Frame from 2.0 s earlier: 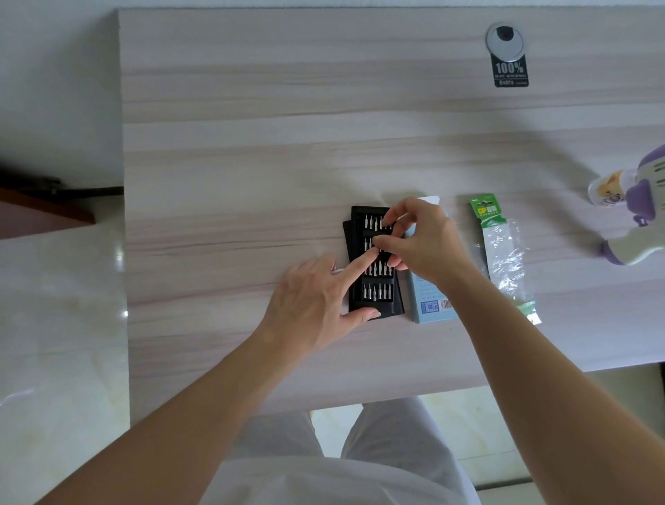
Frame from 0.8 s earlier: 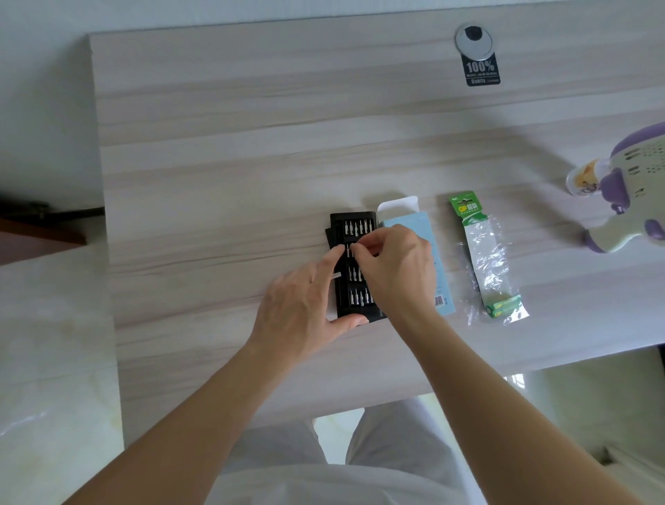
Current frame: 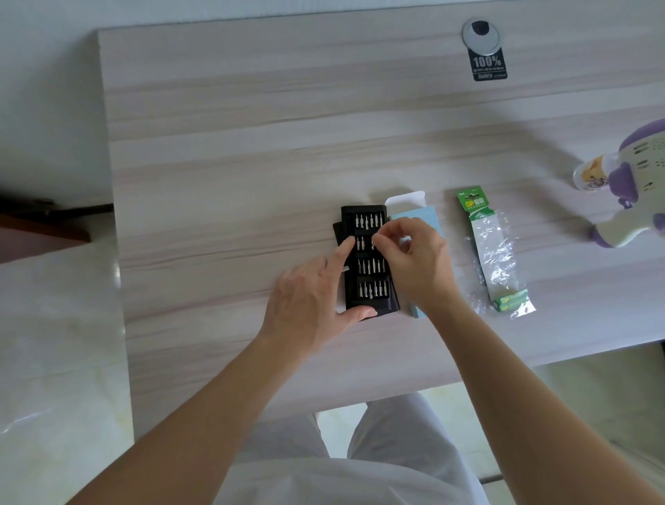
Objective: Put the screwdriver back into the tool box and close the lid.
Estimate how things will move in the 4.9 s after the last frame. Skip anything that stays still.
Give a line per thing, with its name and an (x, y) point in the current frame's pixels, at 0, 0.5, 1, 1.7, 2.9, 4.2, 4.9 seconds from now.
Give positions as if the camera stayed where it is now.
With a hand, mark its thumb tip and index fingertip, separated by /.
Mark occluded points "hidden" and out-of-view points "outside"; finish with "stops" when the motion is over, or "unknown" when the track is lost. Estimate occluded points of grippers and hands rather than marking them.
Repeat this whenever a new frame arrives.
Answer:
slim silver screwdriver: (345, 269) (332, 274) (335, 272) hidden hidden (394, 264) (354, 240)
left hand: (370, 311)/(345, 237) (370, 306)/(359, 253) (370, 310)/(362, 248) (368, 307)/(362, 241) (370, 301)/(349, 238) (339, 262)/(342, 265) (346, 281)/(335, 221)
right hand: (376, 237)/(377, 241) (374, 231)/(369, 238) (374, 233)/(367, 240) (388, 252)/(369, 245) (388, 258)/(373, 246) (391, 260)/(394, 259) (355, 246)/(356, 251)

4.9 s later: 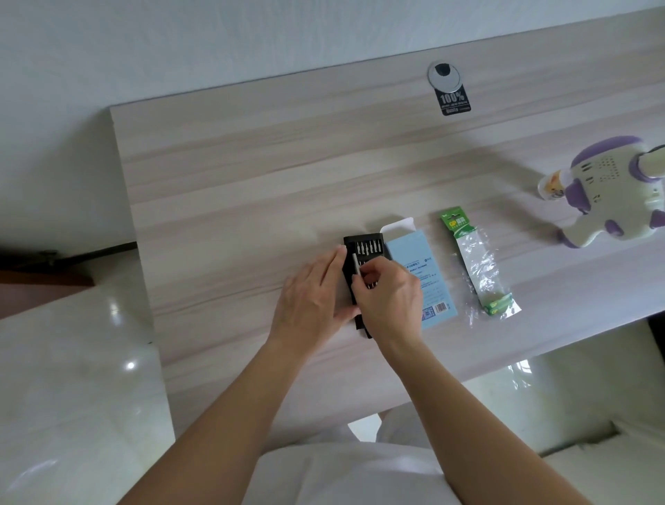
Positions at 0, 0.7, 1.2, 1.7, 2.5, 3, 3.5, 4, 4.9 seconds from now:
black screwdriver bit tray: (366, 269) (366, 269) (366, 269) (366, 269) (356, 275) (314, 292) (300, 303) (325, 270) (584, 206)
black tool box case: (368, 333) (368, 333) (368, 333) (368, 333) (368, 333) (370, 285) (346, 299) (400, 296) outside
slim silver screwdriver: (357, 269) (355, 270) (354, 270) (357, 280) (346, 273) (300, 291) (278, 306) (303, 271) outside
left hand: (355, 307)/(338, 254) (356, 306)/(347, 252) (360, 308)/(347, 254) (356, 316)/(351, 273) (355, 293)/(351, 282) (318, 310)/(315, 301) (296, 324)/(294, 309) (321, 296)/(323, 277) outside
right hand: (359, 274)/(360, 278) (353, 274)/(363, 280) (352, 278)/(365, 280) (402, 287)/(406, 294) (363, 301)/(382, 295) (366, 312)/(396, 299) (344, 333)/(377, 299) (411, 303)/(423, 325) outside

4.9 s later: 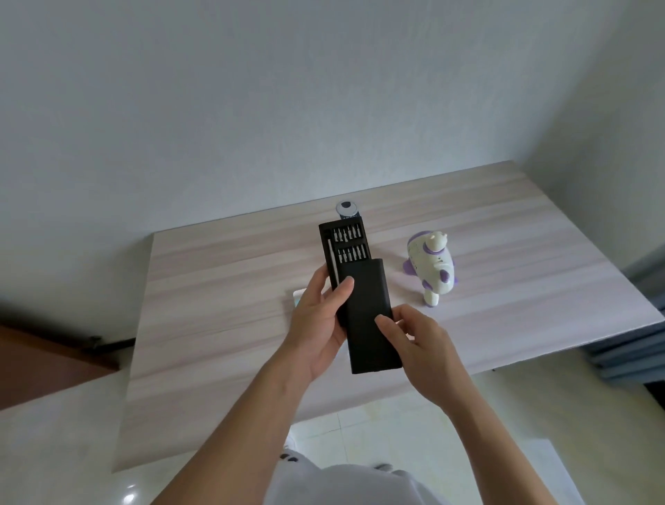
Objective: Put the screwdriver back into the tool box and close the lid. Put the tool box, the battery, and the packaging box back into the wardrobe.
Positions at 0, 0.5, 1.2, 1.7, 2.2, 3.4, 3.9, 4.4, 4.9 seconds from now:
black screwdriver bit tray: (348, 260) (349, 264) (332, 238) (337, 241) (332, 241) hidden hidden hidden hidden
black tool box case: (370, 315) (371, 333) (344, 314) (338, 314) (337, 309) (323, 292) (289, 311) (254, 337) (288, 329)
slim silver screwdriver: (332, 262) (333, 265) (319, 243) (325, 245) (323, 245) hidden hidden hidden hidden
left hand: (355, 281)/(354, 263) (362, 299)/(357, 276) (335, 277)/(341, 267) (336, 284)/(339, 267) (337, 291)/(335, 265) (324, 294)/(323, 284) (290, 318)/(290, 306) (255, 337)/(256, 332) (288, 332)/(286, 330)
right hand: (380, 315)/(387, 337) (385, 328)/(378, 335) (357, 306)/(360, 319) (351, 286)/(347, 288) (353, 282)/(345, 277) (337, 285)/(332, 286) (300, 313)/(299, 310) (279, 337)/(279, 334) (367, 324)/(369, 323)

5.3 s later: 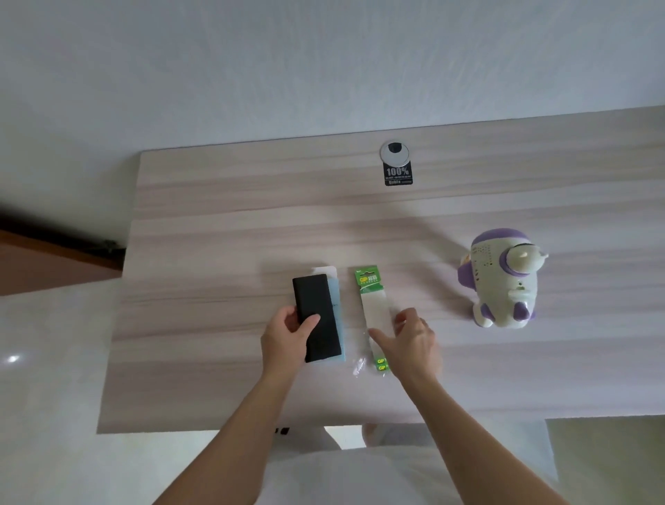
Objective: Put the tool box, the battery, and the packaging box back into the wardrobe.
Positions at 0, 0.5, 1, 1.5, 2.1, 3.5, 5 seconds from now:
black tool box case: (317, 318) (320, 317) (324, 317) (320, 316) (310, 293) (219, 315) outside
light blue packaging box: (338, 312) (338, 312) (340, 315) (319, 270) (325, 283) (237, 319) outside
green and clear battery pack: (375, 314) (375, 297) (352, 299) (347, 295) (340, 268) (280, 297) outside
left hand: (314, 317)/(304, 315) (320, 324)/(305, 309) (319, 311)/(306, 310) (320, 312)/(307, 304) (308, 290)/(308, 284) (207, 318)/(214, 300) outside
right hand: (371, 328)/(397, 326) (383, 308)/(385, 320) (363, 308)/(362, 305) (359, 307)/(353, 304) (353, 277)/(350, 274) (308, 280)/(303, 278) outside

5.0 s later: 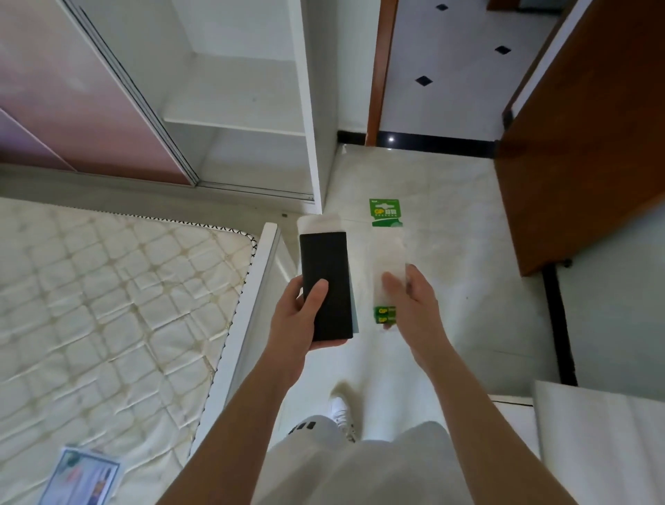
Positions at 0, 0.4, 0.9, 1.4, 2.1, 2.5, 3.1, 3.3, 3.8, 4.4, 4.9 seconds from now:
black tool box case: (326, 286) (295, 217) (298, 103) (265, 85) (157, 51) (123, 56) (112, 30) (124, 19) (158, 14) (190, 39) (229, 95)
light blue packaging box: (351, 292) (317, 217) (316, 101) (241, 49) (123, 23) (84, 32) (82, 8) outside outside (192, 20) (233, 80)
green and clear battery pack: (388, 261) (348, 193) (337, 86) (302, 60) (188, 20) (145, 28) (131, 9) (146, 2) outside (230, 30) (255, 85)
left hand: (324, 284)/(324, 278) (293, 212)/(295, 209) (297, 96)/(298, 100) (263, 77)/(264, 82) (154, 45)/(155, 49) (119, 47)/(119, 56) (108, 20)/(110, 30) (120, 11)/(121, 19) (154, 7)/(157, 11) (188, 33)/(190, 40) (229, 89)/(228, 97)
right hand: (387, 276)/(388, 282) (351, 204)/(352, 209) (339, 95)/(341, 98) (304, 65)/(303, 65) (193, 25)/(194, 27) (150, 34)/(151, 35) (135, 15)/(141, 17) (147, 5)/(159, 12) (197, 5)/(198, 5) (228, 33)/(229, 39) (256, 92)/(254, 90)

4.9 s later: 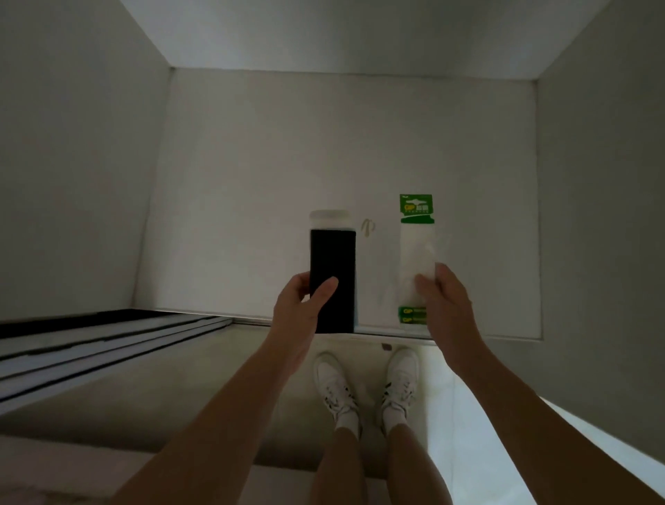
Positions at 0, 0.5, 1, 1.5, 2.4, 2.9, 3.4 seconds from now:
black tool box case: (332, 281) (345, 260) (346, 261) (305, 259) stops
light blue packaging box: (331, 221) (345, 211) (369, 245) (357, 258) (359, 257) stops
green and clear battery pack: (417, 259) (402, 248) (401, 245) (413, 246) (412, 247) (403, 240) (405, 241)
left hand: (338, 281)/(328, 279) (345, 257)/(326, 252) (345, 256)/(335, 253) (307, 255)/(296, 250) (348, 310)/(360, 274) (359, 307)/(369, 272) (302, 306)/(318, 275)
right hand: (420, 280)/(425, 293) (403, 264)/(406, 257) (403, 261)/(414, 261) (414, 262)/(425, 263) (417, 307)/(411, 284) (417, 294)/(406, 275) (422, 296)/(414, 275)

